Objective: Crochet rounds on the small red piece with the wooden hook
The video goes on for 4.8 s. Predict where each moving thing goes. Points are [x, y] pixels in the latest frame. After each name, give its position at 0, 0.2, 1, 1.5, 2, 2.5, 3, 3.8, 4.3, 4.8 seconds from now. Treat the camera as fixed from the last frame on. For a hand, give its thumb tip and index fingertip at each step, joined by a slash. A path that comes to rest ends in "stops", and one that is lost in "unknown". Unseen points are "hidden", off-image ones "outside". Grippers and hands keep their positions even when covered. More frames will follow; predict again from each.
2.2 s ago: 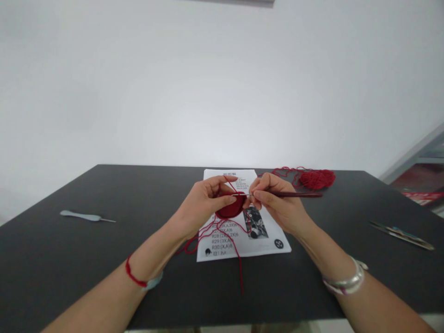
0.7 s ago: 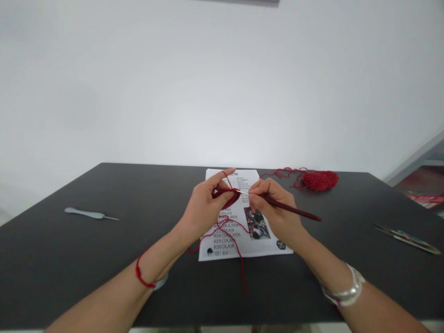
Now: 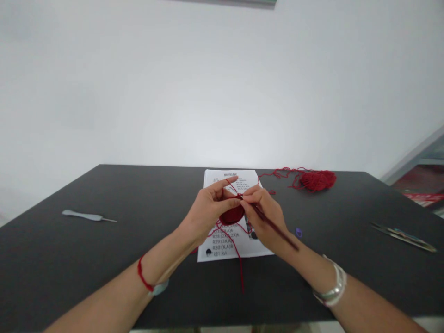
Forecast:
wooden-handled crochet hook: [267, 220] [262, 231] [270, 201] [265, 195] [278, 201] [265, 230] [256, 229] [278, 209] [271, 216] [273, 205]
small round red crochet piece: [231, 212] [230, 216] [207, 227] [217, 215] [224, 210] [228, 204] [231, 211] [222, 201] [230, 212] [219, 210]
left hand: [245, 200]/[240, 178] [244, 201]/[243, 183] [217, 214]/[232, 195] [227, 208]/[234, 186] [235, 201]/[233, 180] [237, 197]/[234, 179] [243, 196]/[236, 177] [230, 195]/[232, 173] [244, 199]/[238, 174] [230, 197]/[233, 178]
right hand: [241, 202]/[244, 207] [242, 209]/[242, 217] [242, 209]/[250, 205] [245, 200]/[251, 201] [246, 199]/[254, 202] [244, 207]/[244, 217] [243, 206]/[238, 215] [246, 202]/[251, 207] [242, 201]/[246, 206] [244, 199]/[249, 201]

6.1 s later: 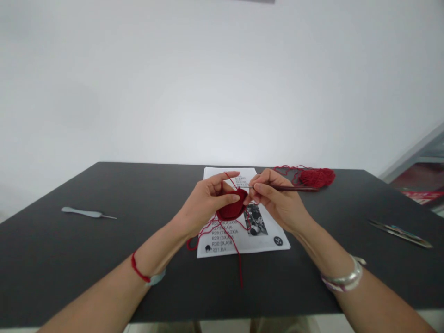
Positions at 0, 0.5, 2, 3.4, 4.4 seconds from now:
wooden-handled crochet hook: [282, 188] [287, 195] [281, 200] [274, 190] [282, 193]
small round red crochet piece: [231, 205] [230, 205] [228, 194] [232, 205] [222, 211]
left hand: [243, 197]/[241, 176] [242, 196]/[239, 177] [239, 186]/[234, 163] [245, 194]/[239, 169] [231, 198]/[236, 176]

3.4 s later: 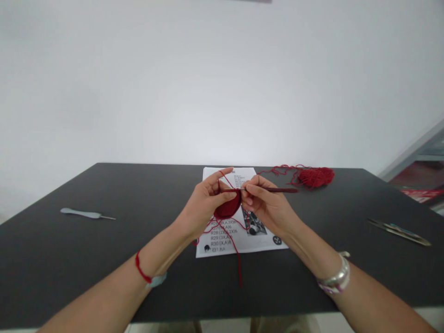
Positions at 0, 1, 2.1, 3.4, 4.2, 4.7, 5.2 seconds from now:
wooden-handled crochet hook: [269, 190] [277, 192] [278, 191] [264, 227] [255, 222] [277, 197] [270, 186]
small round red crochet piece: [227, 204] [216, 211] [229, 206] [230, 197] [229, 199] [223, 195] [227, 202]
left hand: [240, 194]/[235, 169] [225, 198]/[232, 175] [239, 194]/[236, 173] [236, 185]/[230, 167] [237, 185]/[228, 162] [227, 186]/[227, 164] [234, 192]/[234, 172]
right hand: [246, 187]/[252, 193] [246, 194]/[254, 193] [251, 186]/[256, 190] [244, 201]/[242, 211] [239, 199]/[234, 209] [243, 189]/[250, 193] [248, 183]/[256, 189]

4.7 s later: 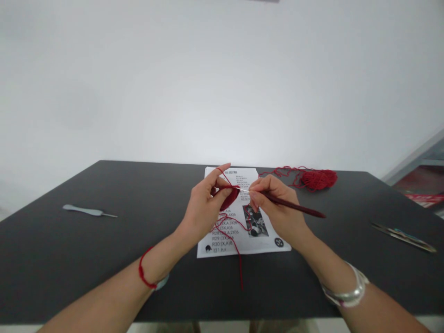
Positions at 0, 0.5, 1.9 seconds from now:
wooden-handled crochet hook: [283, 203] [277, 191] [275, 196]
small round red crochet piece: [228, 198] [232, 206] [209, 223]
left hand: [232, 189]/[232, 167] [240, 196]/[239, 175] [218, 211]/[236, 185]
right hand: [249, 193]/[255, 197] [254, 187]/[262, 193] [250, 203]/[258, 201]

